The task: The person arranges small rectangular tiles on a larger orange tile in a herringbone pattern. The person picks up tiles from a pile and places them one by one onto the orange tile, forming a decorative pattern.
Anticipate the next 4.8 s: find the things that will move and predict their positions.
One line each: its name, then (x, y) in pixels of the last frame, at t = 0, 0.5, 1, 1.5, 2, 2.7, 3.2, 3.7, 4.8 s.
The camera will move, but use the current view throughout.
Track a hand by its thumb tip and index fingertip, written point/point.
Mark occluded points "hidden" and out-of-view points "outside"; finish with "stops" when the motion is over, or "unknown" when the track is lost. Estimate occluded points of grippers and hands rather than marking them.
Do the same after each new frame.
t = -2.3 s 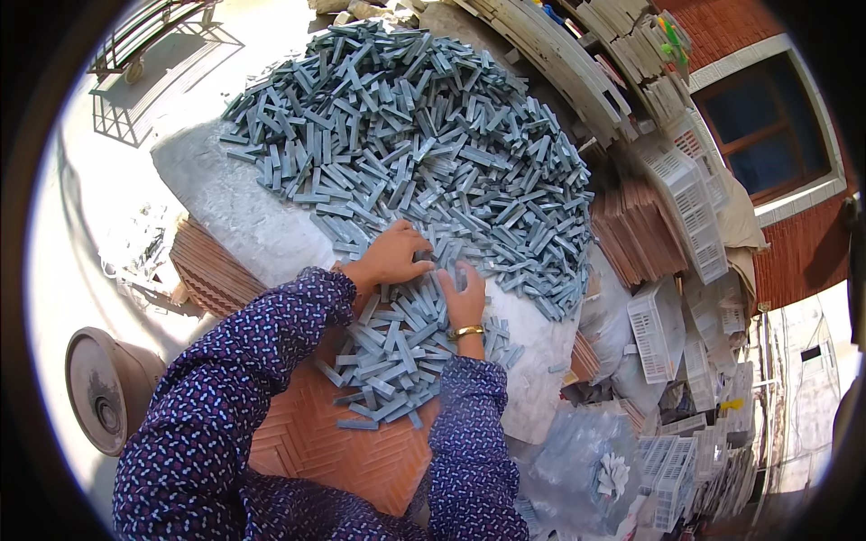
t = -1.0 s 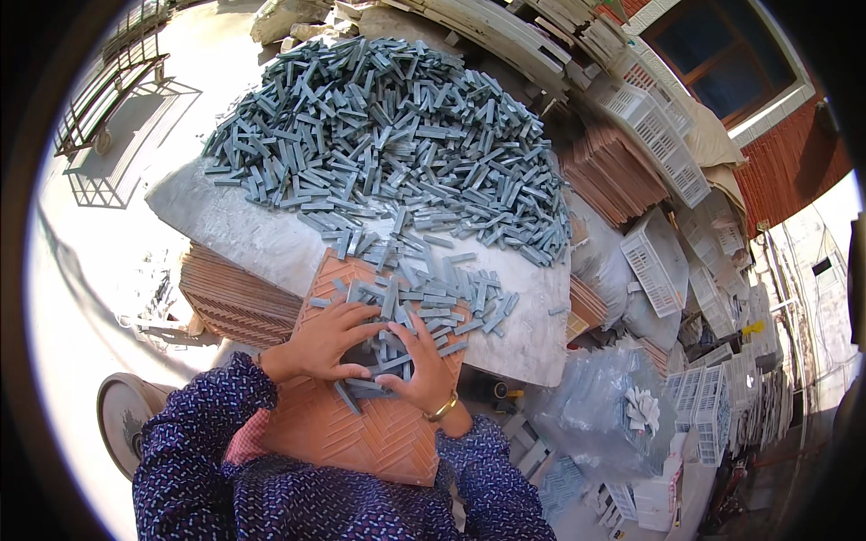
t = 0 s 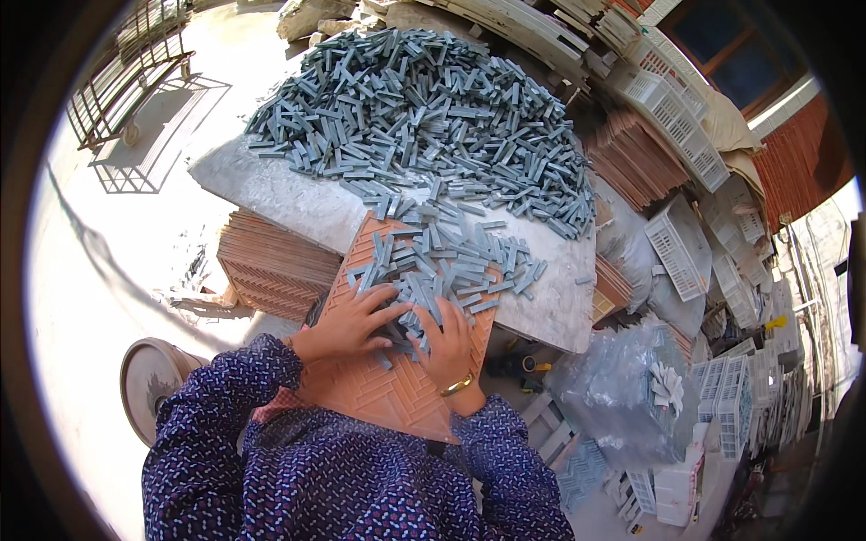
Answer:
left hand: (386, 343)/(409, 303) (391, 328)/(409, 295) (416, 305)/(423, 266) (394, 359)/(416, 318) (413, 324)/(435, 296) (388, 368)/(407, 331) (265, 351)/(272, 327) (250, 342)/(250, 327) (240, 444)/(240, 444)
right hand: (414, 336)/(420, 308) (426, 321)/(427, 296) (432, 301)/(440, 279) (420, 364)/(426, 334) (435, 338)/(432, 318) (453, 418)/(465, 396) (474, 423)/(480, 416) (431, 533)/(434, 529) (433, 500)/(435, 502)

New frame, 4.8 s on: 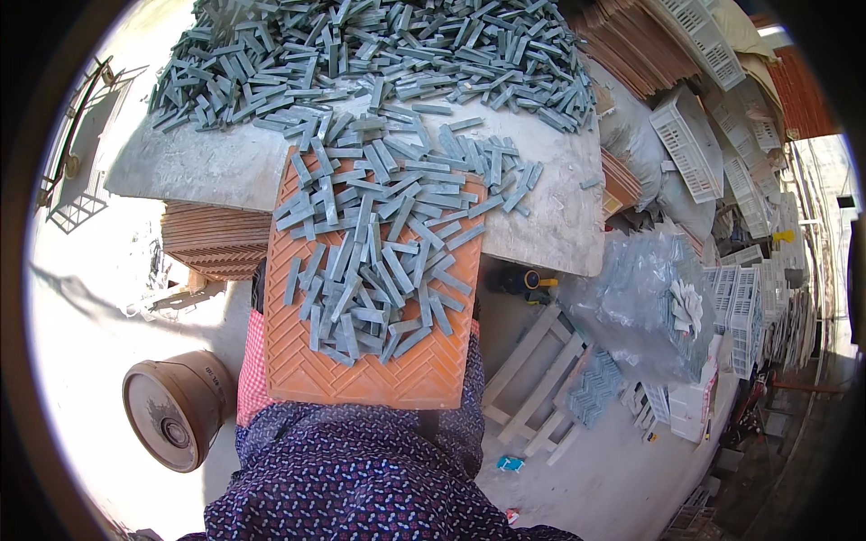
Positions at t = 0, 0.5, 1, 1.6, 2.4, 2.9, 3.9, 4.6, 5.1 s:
bunch of small grey-blue tiles: (372, 243) (372, 243) (372, 243) (386, 235) (392, 234) (373, 245) stops
small grey-blue rectangular tile: hidden hidden hidden hidden (440, 303) (427, 349) (445, 368) (448, 379) (430, 364)
small grey-blue rectangular tile: hidden hidden hidden hidden hidden (314, 347) (306, 361) (310, 380) (355, 385)
left hand: (248, 435)/(249, 434) (256, 451)/(258, 456) (253, 335)/(244, 309) (382, 235)/(387, 190) (356, 313)/(360, 295) (298, 359)/(299, 345) (298, 374)/(296, 357) (304, 391)/(302, 376) (341, 398)/(342, 382)
right hand: (448, 447)/(450, 446) (449, 448)/(452, 449) (467, 328)/(480, 306) (410, 197)/(427, 169) (434, 326)/(450, 303) (433, 362)/(441, 345) (458, 379)/(457, 367) (451, 390)/(457, 375) (438, 377)/(440, 362)

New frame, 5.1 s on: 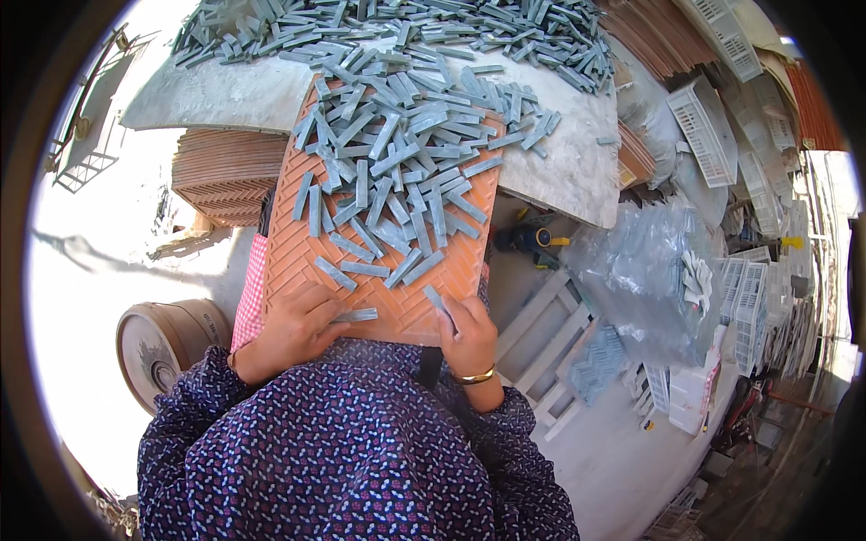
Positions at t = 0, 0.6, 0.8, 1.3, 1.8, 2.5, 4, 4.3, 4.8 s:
small grey-blue rectangular tile: (437, 302) (446, 317) (447, 315) (447, 314) (450, 319) (456, 314) (452, 305) stops
small grey-blue rectangular tile: (356, 315) (400, 317) (408, 318) (421, 308) (422, 307) (422, 295) stops
left hand: (340, 329)/(343, 310) (386, 332)/(389, 313) (392, 335)/(393, 317) (402, 328)/(406, 308) (408, 323)/(405, 298) (406, 321)/(404, 304) (406, 285)/(422, 252) (397, 280)/(414, 250) (395, 282)/(412, 255)
right hand: (444, 317)/(448, 299) (447, 331)/(456, 313) (452, 325)/(465, 303) (445, 318)/(452, 304) (464, 307)/(468, 296) (457, 325)/(464, 315) (465, 261)/(485, 238) (453, 262)/(478, 234) (452, 259)/(470, 233)

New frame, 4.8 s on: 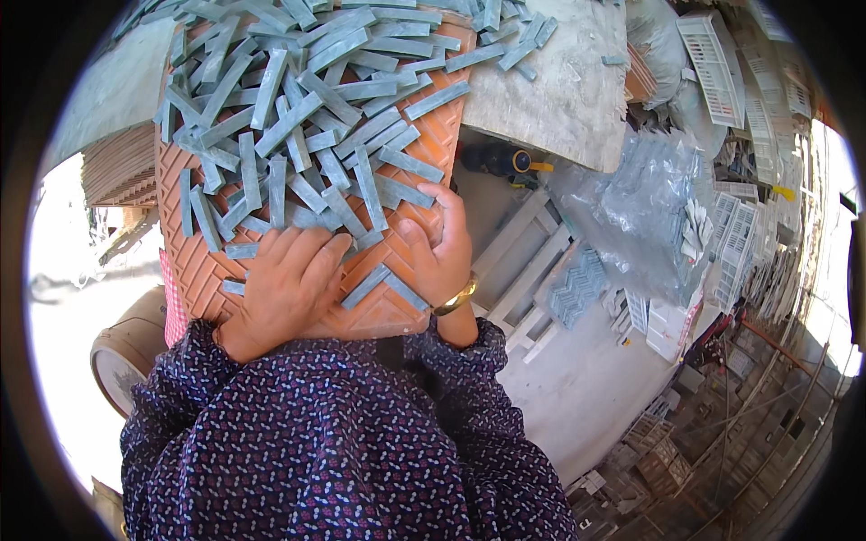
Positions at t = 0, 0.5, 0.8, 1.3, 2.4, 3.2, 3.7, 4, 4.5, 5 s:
left hand: (331, 269)/(345, 236) (327, 268)/(343, 235) (325, 266)/(341, 234) (317, 261)/(333, 228) (343, 269)/(366, 239) (391, 326)/(391, 306) (373, 333)/(382, 310) (368, 336)/(378, 313) (369, 337)/(377, 313) (376, 339)/(386, 316)
right hand: (403, 223)/(425, 185) (400, 223)/(419, 184) (397, 221)/(416, 185) (391, 217)/(410, 178) (481, 239)/(474, 227) (539, 294)/(533, 293) (540, 287)/(537, 291) (545, 287)/(553, 283) (533, 293)/(545, 287) (543, 305)/(550, 291)

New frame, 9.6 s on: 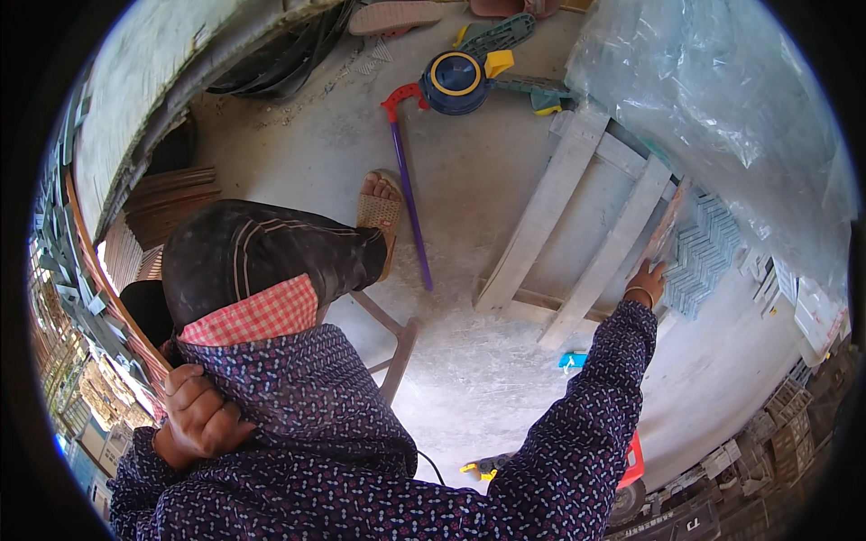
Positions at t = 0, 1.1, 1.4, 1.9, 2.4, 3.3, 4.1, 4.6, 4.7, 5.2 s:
left hand: (246, 422)/(226, 411) (248, 425)/(229, 420) (249, 424)/(231, 420) (249, 425)/(230, 418) (248, 423)/(228, 415) (248, 427)/(232, 416) (246, 428)/(230, 420) (255, 414)/(236, 410) (256, 411)/(236, 407) (270, 395)/(251, 380)
right hand: (642, 275)/(648, 259) (658, 289)/(655, 263) (656, 294)/(656, 265) (652, 298)/(656, 266) (651, 295)/(656, 266) (650, 297)/(657, 266) (642, 293)/(659, 265) (482, 302)/(499, 274) (415, 325)/(423, 298) (404, 311)/(411, 286)

